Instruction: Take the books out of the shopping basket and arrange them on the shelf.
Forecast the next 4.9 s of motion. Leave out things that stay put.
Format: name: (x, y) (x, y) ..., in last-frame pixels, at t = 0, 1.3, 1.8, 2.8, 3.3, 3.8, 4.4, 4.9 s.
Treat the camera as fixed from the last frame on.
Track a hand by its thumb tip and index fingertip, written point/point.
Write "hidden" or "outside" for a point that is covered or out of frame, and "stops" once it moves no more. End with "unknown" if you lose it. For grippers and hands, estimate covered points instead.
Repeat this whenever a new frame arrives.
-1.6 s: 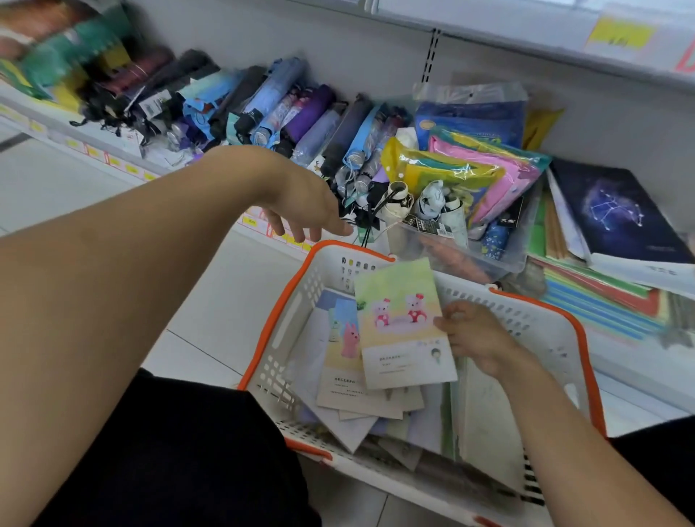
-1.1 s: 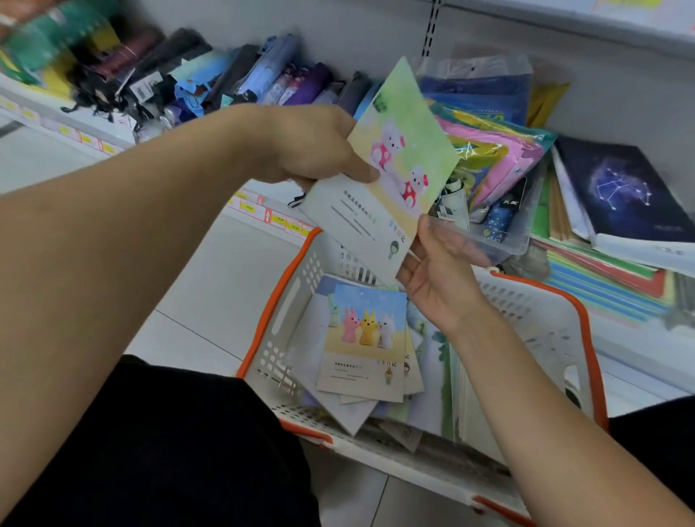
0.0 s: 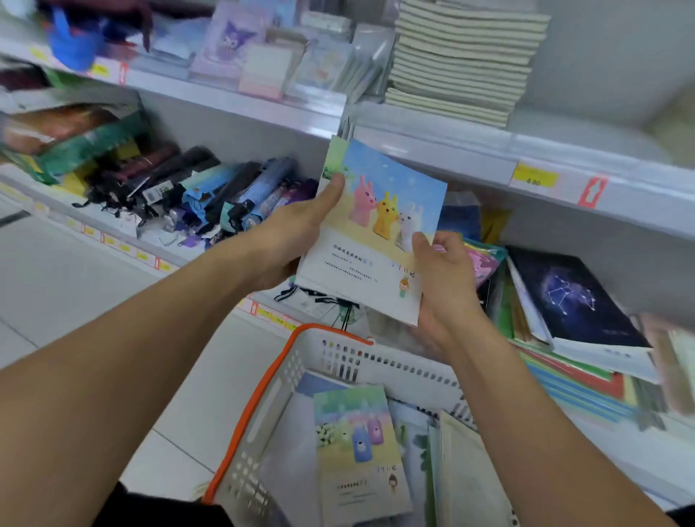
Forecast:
blue notebook with three rabbits: (371, 228) outside hidden hidden hidden hidden hidden hidden
pastel notebook with blue and purple bears: (361, 454) (361, 454) (361, 454) (394, 331) (381, 342) (369, 351) (348, 349) (332, 345)
cream constellation notebook: (474, 478) (474, 478) (474, 478) (474, 478) (474, 478) outside outside outside
white notebook with purple lettering: (295, 462) (295, 462) (295, 462) (295, 462) (295, 462) (295, 462) (343, 485) (360, 461)
left hand: (349, 186)/(365, 214) (370, 60)/(383, 78) (369, 204)/(358, 229) (375, 315)/(364, 330) unknown
right hand: (415, 233)/(417, 238) outside (408, 168)/(416, 191) (415, 328)/(402, 314) (431, 488)/(454, 486) (460, 462)/(457, 467) (378, 433)/(409, 423) (402, 423)/(407, 419)

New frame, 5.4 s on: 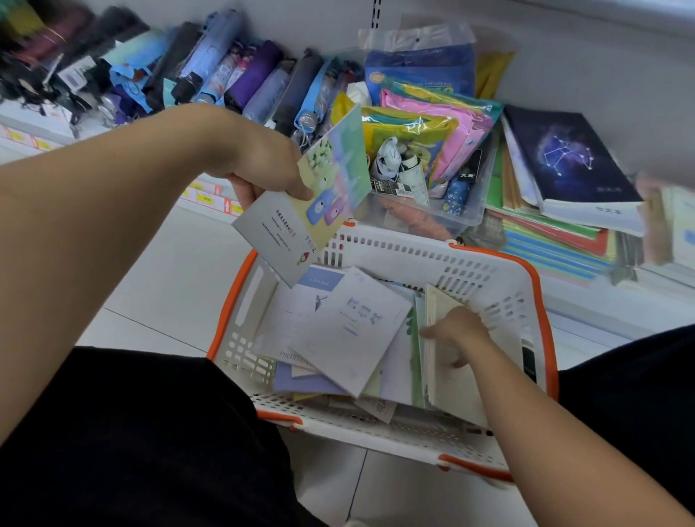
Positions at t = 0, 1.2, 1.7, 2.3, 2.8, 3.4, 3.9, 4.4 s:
pastel notebook with blue and purple bears: (307, 199) outside hidden hidden hidden hidden hidden hidden
cream constellation notebook: (454, 364) hidden hidden outside outside hidden hidden hidden
cream constellation notebook: hidden (451, 278) (451, 278) (451, 278) (451, 278) (451, 278) (515, 356) (395, 197)
left hand: (313, 193)/(299, 197) outside outside outside outside (377, 213)/(370, 212) unknown
right hand: (420, 334)/(446, 328) (356, 18)/(368, 9) outside outside outside (398, 336)/(450, 339) (455, 319)/(453, 324) (396, 194)/(370, 194)

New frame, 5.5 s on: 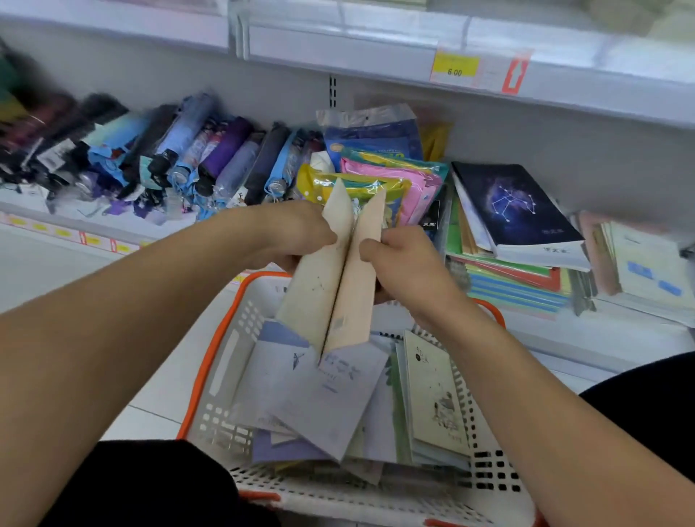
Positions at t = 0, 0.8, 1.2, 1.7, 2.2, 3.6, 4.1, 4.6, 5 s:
peach floral notebook: (356, 277) outside outside outside hidden hidden hidden hidden hidden
pale green illustrated notebook: (437, 393) (437, 393) (437, 393) (437, 393) (437, 393) (370, 298) (332, 273) (329, 276) (309, 242)
pale pink illustrated notebook: hidden hidden hidden hidden hidden (441, 402) (423, 358) (409, 325) (322, 177)
left hand: (336, 234)/(336, 232) outside/(242, 15) outside outside (345, 134)/(345, 148) (417, 246)/(371, 299) (338, 263)/(313, 258) (343, 250)/(333, 252) (283, 114)/(344, 158)
right hand: (358, 245)/(371, 271) (338, 64)/(325, 57) outside outside (428, 31)/(428, 95) (374, 268)/(370, 270) unknown

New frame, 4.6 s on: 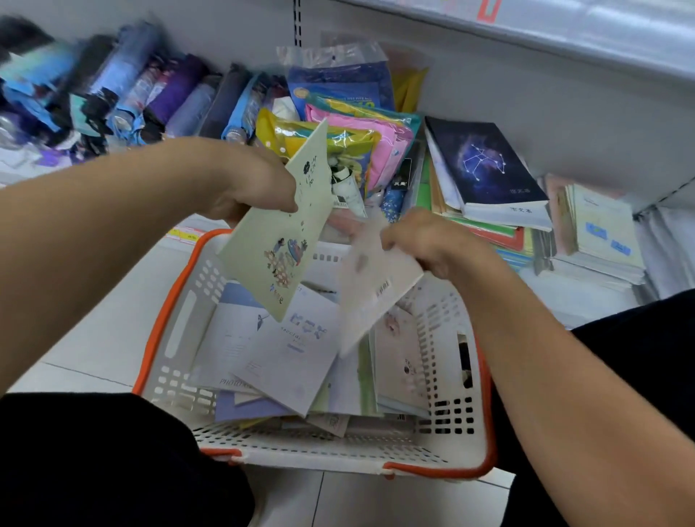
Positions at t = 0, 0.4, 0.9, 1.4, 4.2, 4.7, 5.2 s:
pale green illustrated notebook: (282, 223) (229, 143) hidden hidden hidden hidden hidden
pale pink illustrated notebook: (372, 280) (266, 99) outside outside hidden hidden hidden
pale pink illustrated notebook: (400, 359) (400, 359) (400, 359) hidden hidden hidden (274, 203)
light blue illustrated notebook: hidden hidden hidden hidden (401, 364) (339, 247) (292, 112)
left hand: (303, 199)/(293, 203) (224, 27)/(300, 89) outside outside unknown
right hand: (386, 244)/(387, 243) (259, 108)/(262, 100) outside outside (370, 353)/(389, 342) (361, 224)/(363, 224) (292, 103)/(322, 60)

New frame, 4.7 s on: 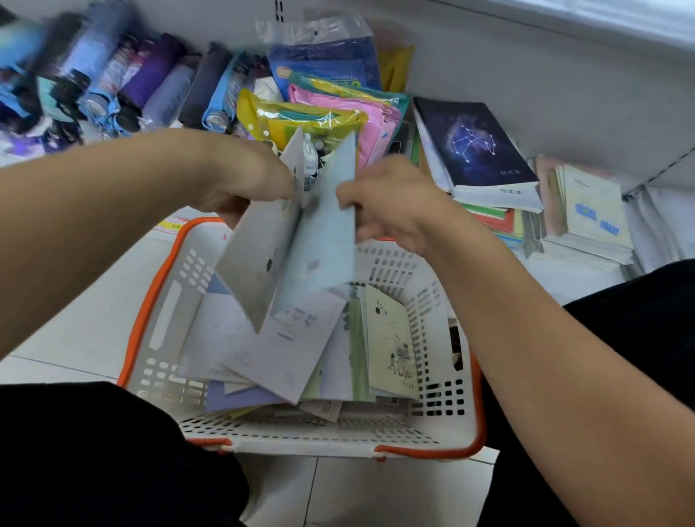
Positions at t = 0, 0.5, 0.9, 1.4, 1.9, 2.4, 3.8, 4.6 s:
light blue illustrated notebook: (324, 230) (268, 86) outside outside outside hidden hidden hidden
pale green illustrated notebook: (391, 342) (391, 342) (391, 342) hidden hidden hidden (261, 171) (228, 130)
light blue illustrated notebook: hidden hidden hidden hidden hidden hidden (384, 340) (229, 144)
right hand: (346, 206)/(347, 206) (266, 74)/(298, 28) outside outside outside outside (325, 153)/(302, 179) (228, 94)/(260, 155)

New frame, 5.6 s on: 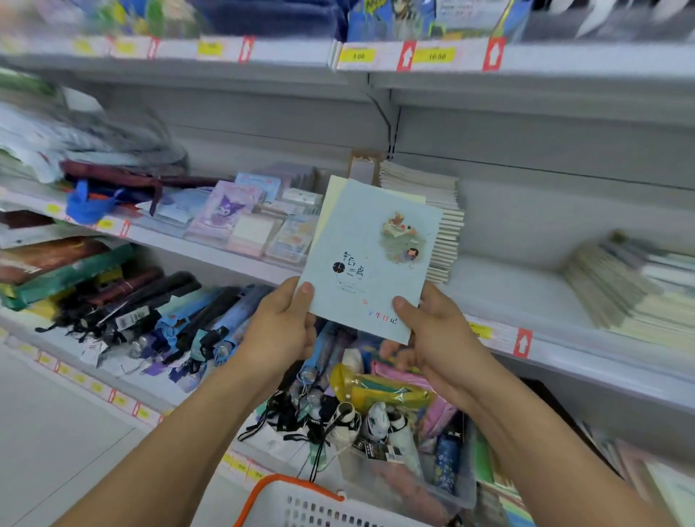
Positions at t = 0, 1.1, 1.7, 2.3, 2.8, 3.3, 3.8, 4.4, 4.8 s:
light blue illustrated notebook: (371, 261) (415, 164) hidden hidden hidden hidden hidden hidden hidden
white notebook with purple lettering: outside outside outside outside (311, 526) (256, 491) (248, 485) (318, 344) (335, 222)
white and blue Photo Studio notebook: outside outside outside outside outside outside (350, 455) (386, 321) (380, 252)
left hand: (307, 282)/(326, 287) (329, 251)/(338, 246) (344, 329)/(343, 341) (332, 494)/(313, 483) (331, 477)/(320, 469) (283, 443)/(258, 417) (285, 426)/(256, 426) (341, 337)/(351, 369) (354, 276)/(358, 264)
right hand: (394, 297)/(384, 281) (427, 168)/(456, 169) (433, 239)/(429, 255) outside (388, 448)/(377, 442) outside (393, 450)/(390, 450) (427, 303)/(436, 288) (413, 294)/(409, 270)

